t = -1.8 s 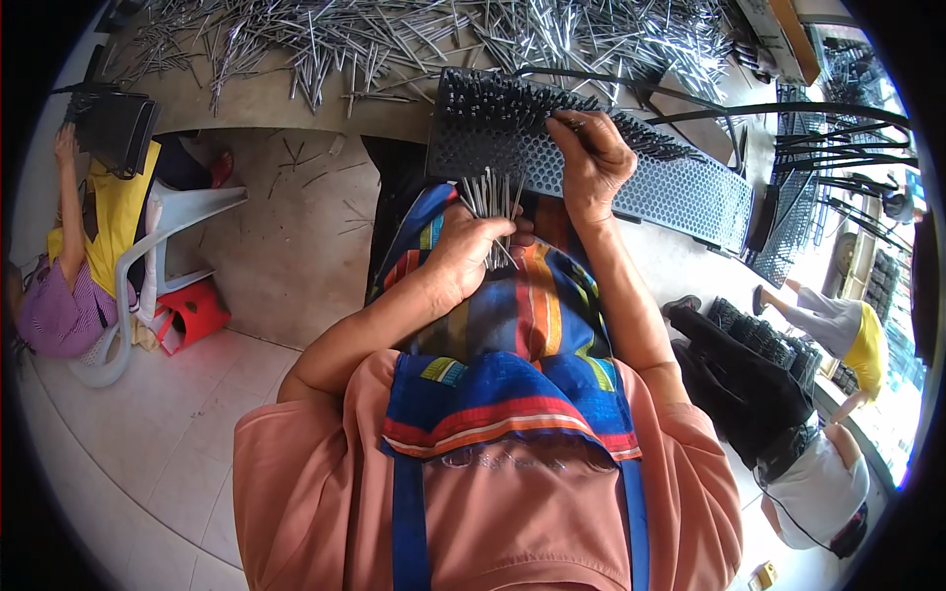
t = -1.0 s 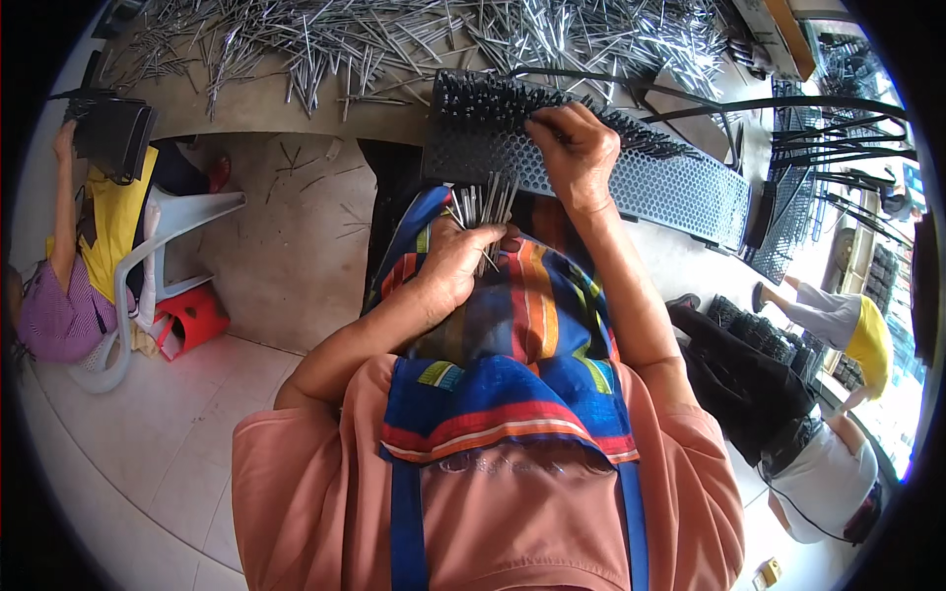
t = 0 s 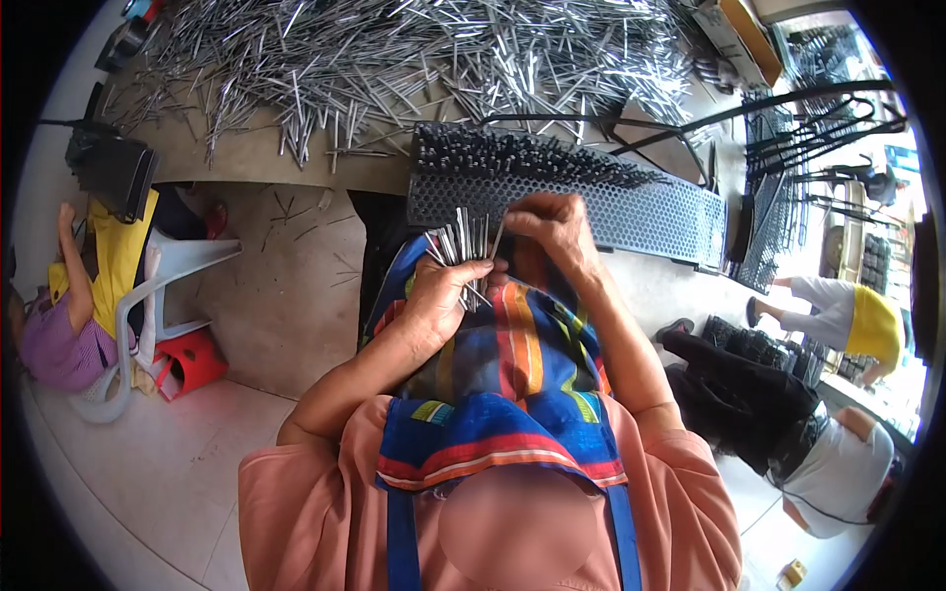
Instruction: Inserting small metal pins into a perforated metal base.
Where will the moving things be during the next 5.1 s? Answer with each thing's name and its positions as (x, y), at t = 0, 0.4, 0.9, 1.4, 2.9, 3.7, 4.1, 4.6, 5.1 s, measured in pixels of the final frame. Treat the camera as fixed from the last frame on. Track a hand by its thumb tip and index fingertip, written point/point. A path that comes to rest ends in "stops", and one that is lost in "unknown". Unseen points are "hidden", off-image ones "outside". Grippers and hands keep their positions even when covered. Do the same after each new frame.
bundle of thin metal pins: (466, 248) (486, 262) (486, 257) (480, 270) (484, 237) (501, 251) (502, 267) (503, 249) (510, 247)
thin metal pin: (498, 236) (518, 267) (524, 276) hidden hidden hidden hidden hidden hidden
left hand: (488, 266)/(491, 248) (506, 283)/(514, 269) (512, 275)/(516, 268) (493, 293)/(500, 283) (508, 256)/(513, 242) (519, 269)/(522, 263) (506, 282)/(514, 276) (515, 262)/(520, 249) (524, 256)/(531, 243)
right hand: (516, 217)/(517, 209) (517, 258)/(518, 260) (531, 263)/(530, 268) (554, 181)/(556, 177) (530, 194)/(531, 180) (539, 221)/(543, 225) (573, 185)/(573, 179) (550, 182)/(552, 172) (531, 221)/(531, 219)

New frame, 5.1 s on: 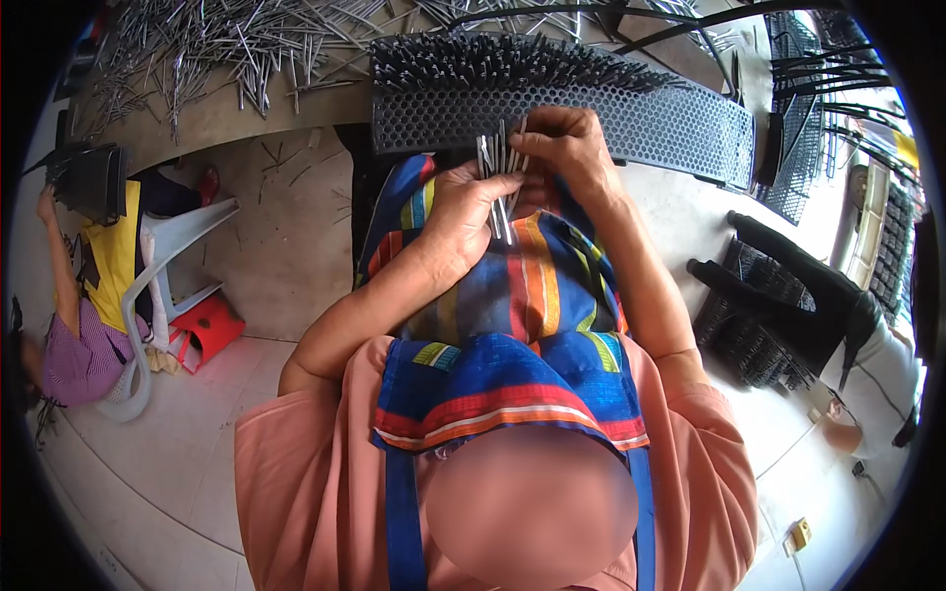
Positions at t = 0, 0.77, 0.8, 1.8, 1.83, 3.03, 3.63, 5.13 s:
bundle of thin metal pins: (498, 165) (505, 172) (506, 172) (537, 167) (539, 167) (540, 158) (535, 151) (563, 199)
thin metal pin: (520, 145) (541, 152) (544, 153) (606, 86) (608, 87) hidden hidden hidden
left hand: (516, 174)/(523, 158) (527, 182)/(534, 174) (530, 181)/(537, 175) (549, 181)/(556, 171) (549, 181)/(555, 170) (554, 169)/(560, 160) (547, 162)/(551, 154) (574, 208)/(582, 201)
right hand: (522, 134)/(522, 131) (544, 125)/(545, 119) (547, 130)/(548, 128) (619, 97)/(620, 86) (619, 97)/(621, 86) (600, 95)/(601, 83) (608, 126)/(632, 83) (695, 227)/(704, 226)

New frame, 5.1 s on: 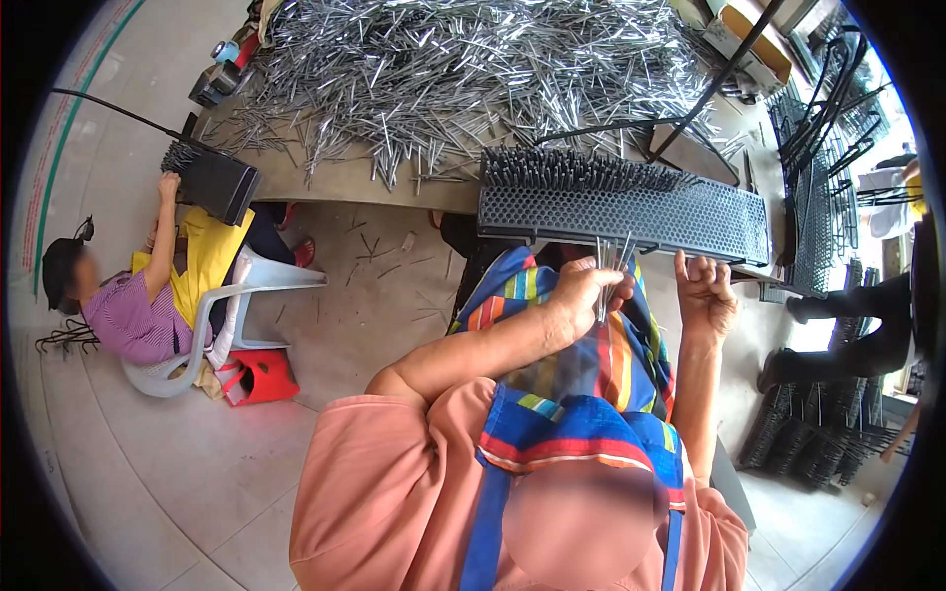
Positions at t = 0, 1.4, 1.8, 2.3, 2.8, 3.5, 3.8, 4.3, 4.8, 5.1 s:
bundle of thin metal pins: (609, 266) (616, 242) (618, 238) (605, 264) (603, 260) stops
thin metal pin: hidden (637, 236) (643, 227) (666, 180) (671, 186) (669, 184) hidden hidden hidden hidden
left hand: (618, 272)/(623, 268) (624, 252)/(628, 246) (630, 245)/(634, 244) (609, 273)/(620, 269) (608, 267)/(618, 262) stops
right hand: (712, 278)/(721, 280) (660, 234)/(656, 229) (644, 223)/(645, 230) (665, 185)/(668, 181) (672, 190)/(674, 186) (671, 188)/(672, 182) (666, 192)/(668, 183) (672, 191)/(670, 184) (660, 186)/(659, 177) (656, 191)/(657, 181)

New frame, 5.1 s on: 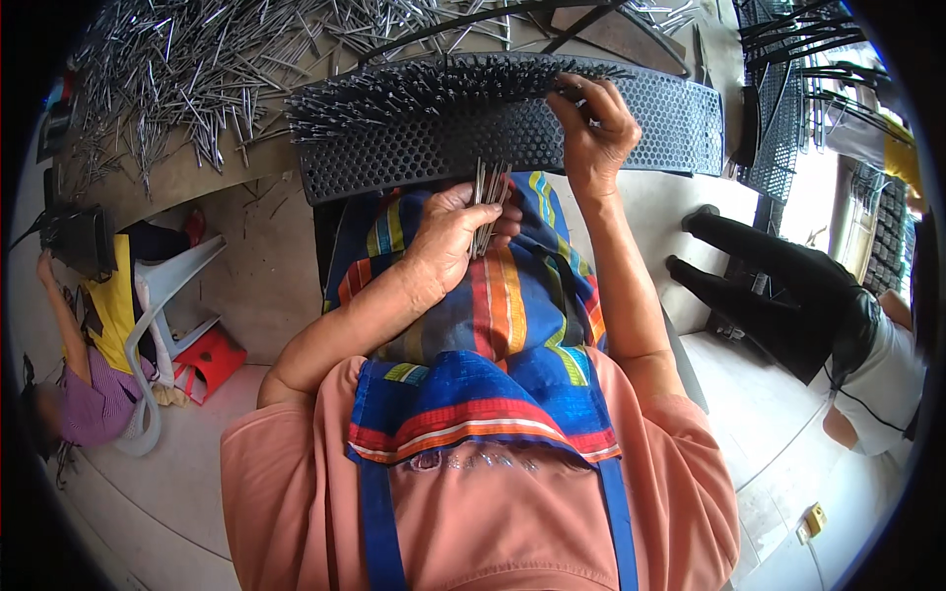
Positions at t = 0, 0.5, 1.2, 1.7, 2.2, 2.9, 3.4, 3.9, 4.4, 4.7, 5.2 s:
bundle of thin metal pins: (488, 197) (484, 189) (481, 187) (472, 185) (495, 186) (526, 176) (531, 176) (527, 161) stops
thin metal pin: hidden hidden hidden hidden hidden hidden hidden hidden (599, 109) (598, 89) (595, 91)
left hand: (497, 204)/(509, 193) (492, 198)/(505, 186) (490, 198)/(501, 185) (482, 198)/(491, 186) (510, 190)/(521, 189) (528, 190)/(539, 182) (532, 189)/(538, 184) (534, 175)/(541, 168) stops
right hand: (562, 96)/(563, 83) (554, 110)/(557, 91) (525, 101)/(530, 97) (517, 90)/(523, 82) (514, 162)/(520, 163) (600, 94)/(607, 92) (579, 92)/(584, 86) (576, 91)/(575, 81) (627, 99)/(628, 101) (617, 85)/(620, 83) (609, 92)/(614, 86)

